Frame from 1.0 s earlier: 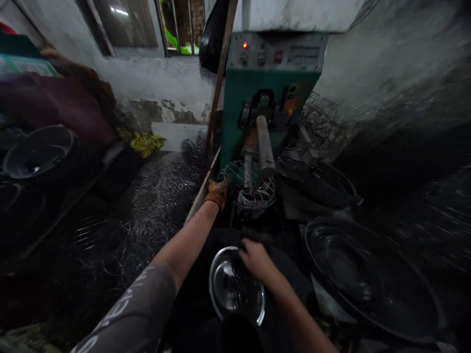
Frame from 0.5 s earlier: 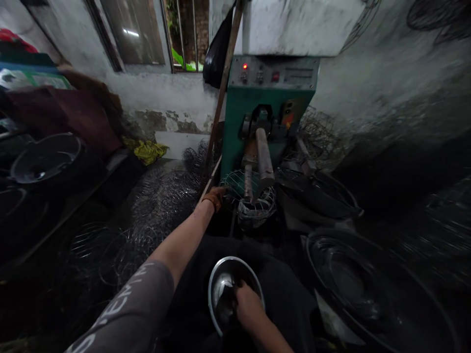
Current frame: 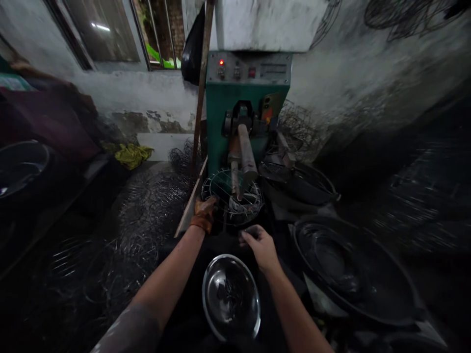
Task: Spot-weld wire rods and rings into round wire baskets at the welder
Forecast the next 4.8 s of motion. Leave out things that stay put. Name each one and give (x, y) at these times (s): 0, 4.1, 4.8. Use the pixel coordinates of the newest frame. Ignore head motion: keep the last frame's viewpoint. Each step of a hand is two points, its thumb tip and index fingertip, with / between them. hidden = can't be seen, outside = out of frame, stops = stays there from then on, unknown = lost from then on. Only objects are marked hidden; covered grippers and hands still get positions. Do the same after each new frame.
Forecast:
round wire basket: (231, 194) (240, 213) (239, 205)
right hand: (241, 232)/(245, 235) (242, 208)/(247, 215) (245, 199)/(249, 206)

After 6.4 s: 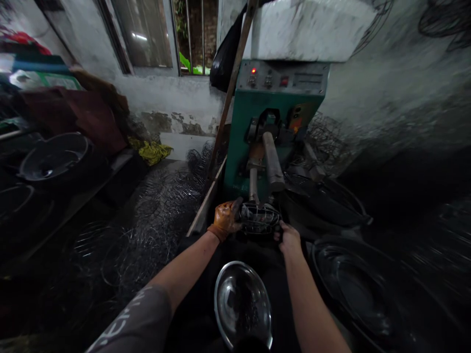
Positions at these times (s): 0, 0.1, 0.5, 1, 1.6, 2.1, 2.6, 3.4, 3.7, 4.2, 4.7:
right hand: (277, 215)/(281, 224) (276, 215)/(280, 223) (276, 217)/(281, 224) (276, 218)/(283, 228) (265, 221)/(265, 220) (265, 218)/(266, 220) (268, 219)/(268, 220) (278, 220)/(276, 221) (280, 224)/(277, 228) stops

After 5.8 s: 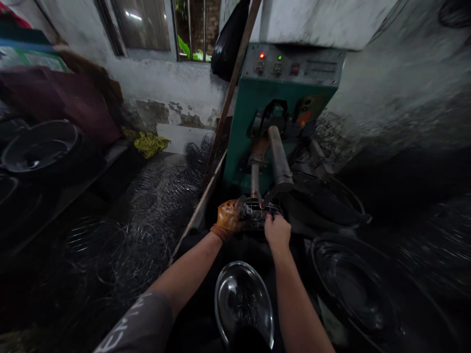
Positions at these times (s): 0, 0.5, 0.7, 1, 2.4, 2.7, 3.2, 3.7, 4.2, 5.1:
left hand: (249, 220)/(244, 197) (255, 221)/(252, 199) (257, 220)/(253, 199) (246, 222)/(238, 198) (249, 221)/(241, 197) (238, 222)/(234, 202) (248, 220)/(245, 198) (247, 221)/(241, 198) (251, 220)/(248, 199) (258, 220)/(253, 198)

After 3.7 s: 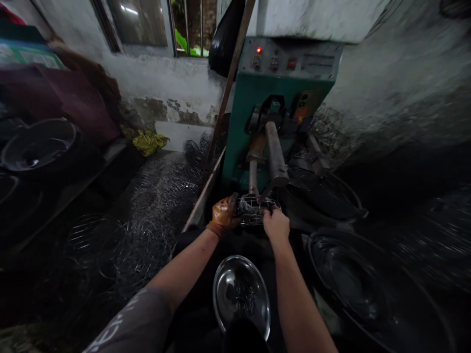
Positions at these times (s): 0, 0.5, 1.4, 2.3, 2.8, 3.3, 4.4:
left hand: (245, 216)/(238, 194) (249, 216)/(246, 195) (255, 215)/(250, 194) (254, 215)/(245, 192) (251, 216)/(236, 187) (240, 215)/(226, 188) (249, 216)/(243, 194)
right hand: (267, 210)/(267, 211) (274, 212)/(273, 213) (279, 216)/(279, 219) (279, 218)/(277, 221) unknown

